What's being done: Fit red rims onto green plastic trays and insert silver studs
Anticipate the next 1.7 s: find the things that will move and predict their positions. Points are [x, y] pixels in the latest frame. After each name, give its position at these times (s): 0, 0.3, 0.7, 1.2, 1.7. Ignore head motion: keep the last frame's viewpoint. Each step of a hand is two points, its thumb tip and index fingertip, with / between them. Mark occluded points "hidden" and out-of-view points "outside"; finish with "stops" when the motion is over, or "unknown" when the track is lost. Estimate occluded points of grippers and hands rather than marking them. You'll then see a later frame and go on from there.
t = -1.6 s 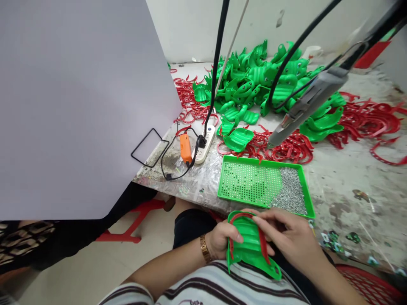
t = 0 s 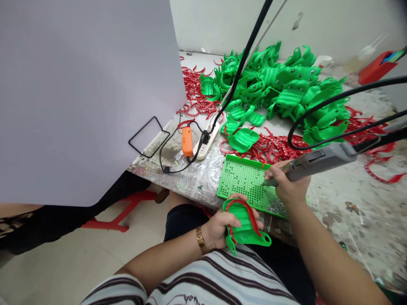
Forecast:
green plastic tray with red rim: [244, 225] [246, 229] [254, 239] stops
gray electric screwdriver: [313, 162] [332, 167] [332, 228] [329, 228] [326, 226]
left hand: [240, 227]/[250, 198] [241, 229]/[252, 199] [248, 241]/[260, 209] [248, 246]/[260, 206] [250, 246]/[262, 207]
right hand: [269, 168]/[275, 171] [282, 170]/[286, 174] [386, 256]/[337, 219] [335, 241]/[309, 217] [313, 229]/[303, 216]

